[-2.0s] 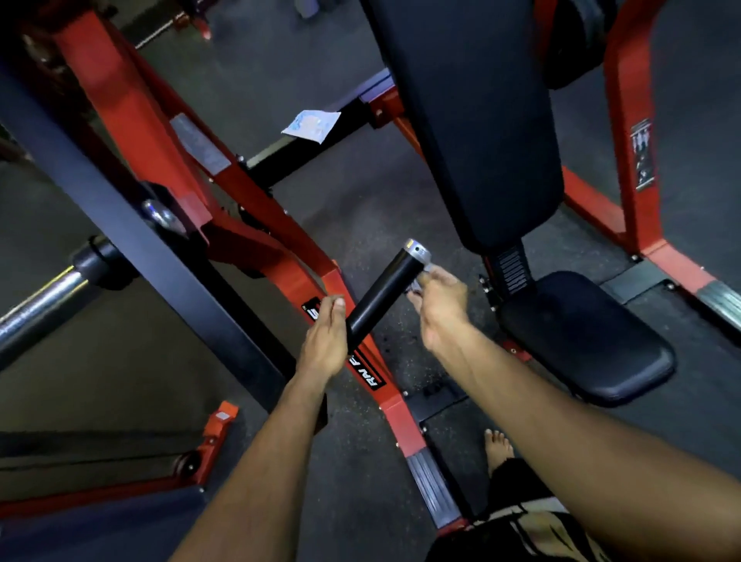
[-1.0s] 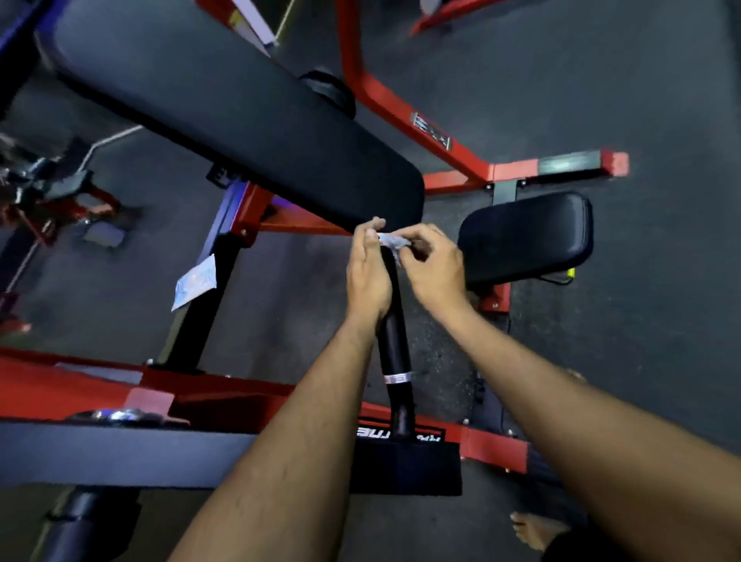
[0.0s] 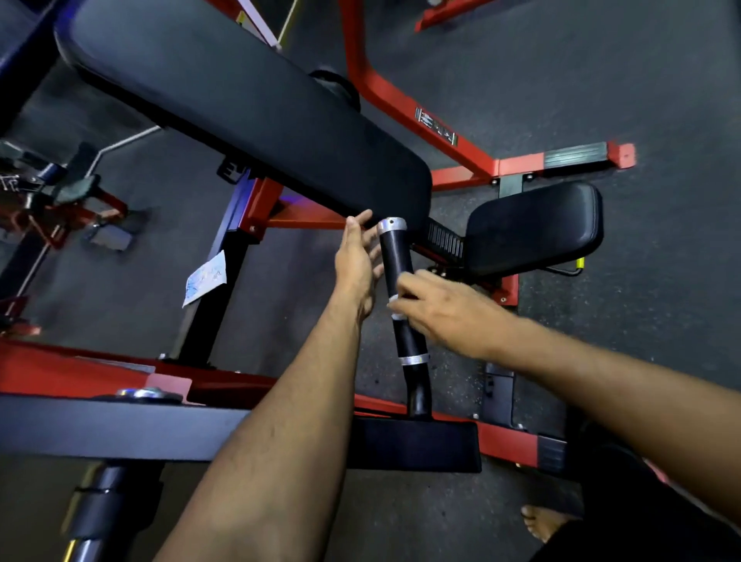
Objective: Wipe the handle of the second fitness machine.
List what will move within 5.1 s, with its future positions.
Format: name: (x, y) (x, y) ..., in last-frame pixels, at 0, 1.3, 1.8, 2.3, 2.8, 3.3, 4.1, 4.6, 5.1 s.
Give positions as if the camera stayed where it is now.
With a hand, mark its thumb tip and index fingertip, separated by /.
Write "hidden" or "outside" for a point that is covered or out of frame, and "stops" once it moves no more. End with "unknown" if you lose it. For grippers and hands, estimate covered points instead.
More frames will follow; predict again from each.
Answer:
crumpled white wet wipe: (397, 308) (400, 271) (413, 235) (430, 348) (419, 268) (416, 243) (416, 250) (425, 294) (415, 257)
left hand: (351, 220)/(373, 217) (347, 192)/(379, 188) (383, 199)/(397, 186) (378, 200)/(389, 184) (379, 198)/(392, 185) (380, 195)/(395, 183) (384, 193)/(397, 179) stops
right hand: (403, 315)/(397, 307) (418, 276)/(399, 271) (420, 238)/(410, 226) (436, 350)/(428, 347) (410, 281)/(408, 269) (406, 255)/(405, 242) (404, 259)/(396, 246) (420, 296)/(419, 289) (403, 221)/(383, 232)

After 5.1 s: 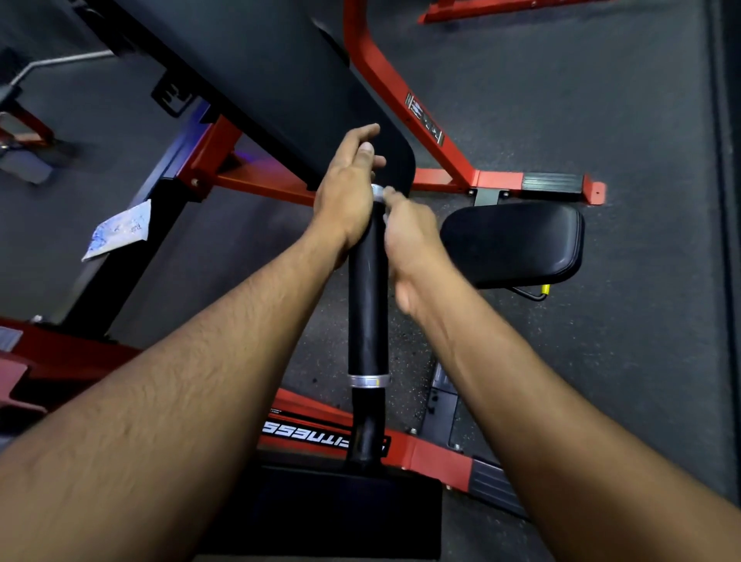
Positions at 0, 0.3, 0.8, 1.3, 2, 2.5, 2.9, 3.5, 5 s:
crumpled white wet wipe: (392, 244) (389, 214) (389, 261) (389, 244) (390, 221) (391, 331) hidden hidden hidden
left hand: (364, 147)/(382, 134) (364, 148)/(382, 133) (368, 150)/(381, 129) (377, 141)/(382, 123) (372, 142)/(375, 121) (368, 140)/(368, 116) (268, 218)/(265, 201) (249, 292)/(243, 288) (269, 360)/(250, 340)
right hand: (385, 192)/(356, 202) (378, 197)/(358, 207) (376, 250)/(344, 265) (388, 227)/(361, 232) (388, 194)/(372, 204) (388, 336)/(358, 332) (363, 253)/(322, 231) (328, 333)/(382, 308) (382, 287)/(335, 366)

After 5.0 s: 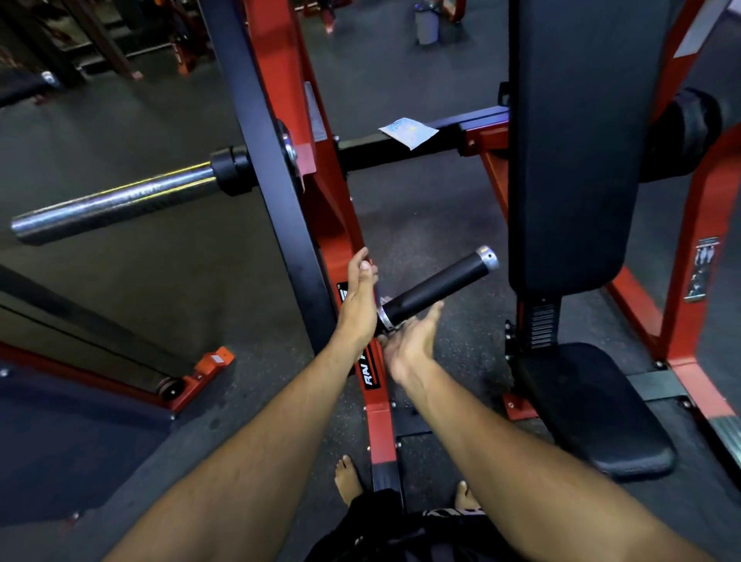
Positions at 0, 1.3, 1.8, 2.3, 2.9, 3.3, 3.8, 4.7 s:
crumpled white wet wipe: hidden (271, 294) (138, 321) (285, 348) (380, 315) (405, 306) (376, 316) (405, 335)
left hand: (364, 263)/(370, 250) (265, 298)/(270, 290) (154, 331)/(142, 316) (256, 376)/(264, 329) (319, 332)/(319, 284) (335, 278)/(317, 240) (328, 275)/(323, 244) (327, 275)/(324, 246)
right hand: (437, 298)/(383, 298) (269, 299)/(268, 273) (152, 321)/(141, 302) (284, 358)/(276, 336) (391, 324)/(385, 309) (410, 317)/(409, 304) (380, 323)/(380, 314) (406, 337)/(402, 325)

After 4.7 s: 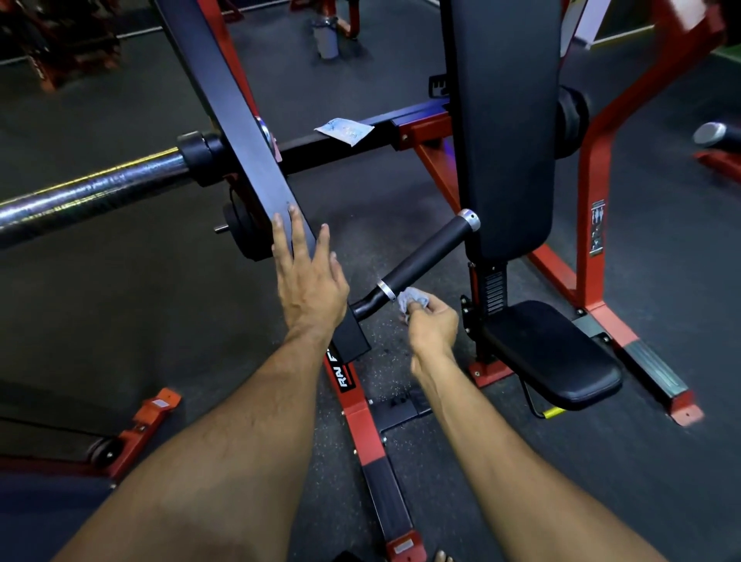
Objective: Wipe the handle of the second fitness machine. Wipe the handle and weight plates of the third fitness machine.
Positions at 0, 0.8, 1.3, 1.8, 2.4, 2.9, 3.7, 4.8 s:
crumpled white wet wipe: (411, 301) (242, 356) outside outside outside outside (50, 75) outside
left hand: (327, 254)/(317, 227) (241, 372)/(239, 356) outside outside outside outside (51, 85)/(30, 74) outside
right hand: (412, 304)/(409, 291) (256, 365)/(245, 345) outside outside outside outside (55, 82)/(57, 74) outside

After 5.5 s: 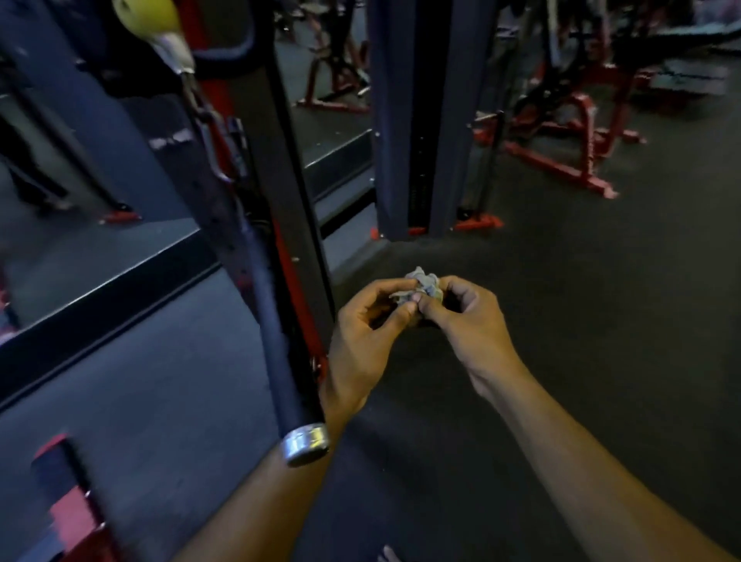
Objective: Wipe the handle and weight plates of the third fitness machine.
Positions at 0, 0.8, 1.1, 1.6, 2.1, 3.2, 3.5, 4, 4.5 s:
crumpled white wet wipe: (419, 289) (378, 185) (398, 113) (450, 28) outside (254, 20) (237, 47) (183, 47) (218, 46)
left hand: (407, 304)/(411, 283) (349, 207)/(315, 173) (375, 116)/(354, 72) (331, 87)/(325, 49) outside outside outside outside outside
right hand: (419, 296)/(414, 288) (372, 187)/(375, 175) (392, 117)/(392, 96) (447, 46)/(432, 13) outside (224, 86)/(196, 69) (251, 62)/(237, 47) (187, 52)/(185, 48) (224, 48)/(217, 52)

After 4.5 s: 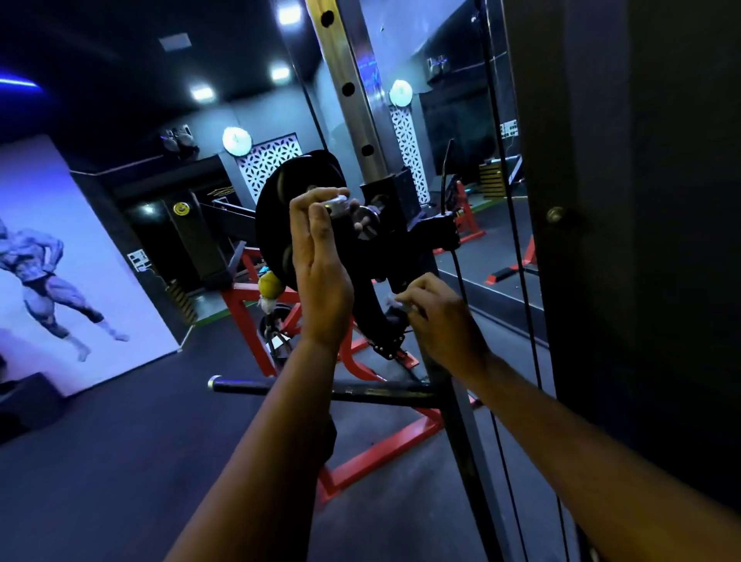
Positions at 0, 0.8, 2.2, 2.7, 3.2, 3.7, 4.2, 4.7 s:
crumpled white wet wipe: (396, 302) (360, 229) (357, 219) (353, 220) (357, 259) (363, 254) (359, 277) (369, 300)
left hand: (321, 208)/(342, 208) (323, 202)/(340, 204) (336, 180)/(360, 157) (337, 174)/(359, 157) (335, 180)/(353, 152) (333, 182)/(351, 155) (337, 178)/(349, 155) (339, 176)/(348, 156)
right hand: (402, 306)/(401, 304) (359, 236)/(366, 228) (370, 241)/(364, 221) (360, 236)/(362, 197) (365, 270)/(364, 254) (373, 272)/(370, 254) (373, 285)/(373, 264) (378, 311)/(377, 294)

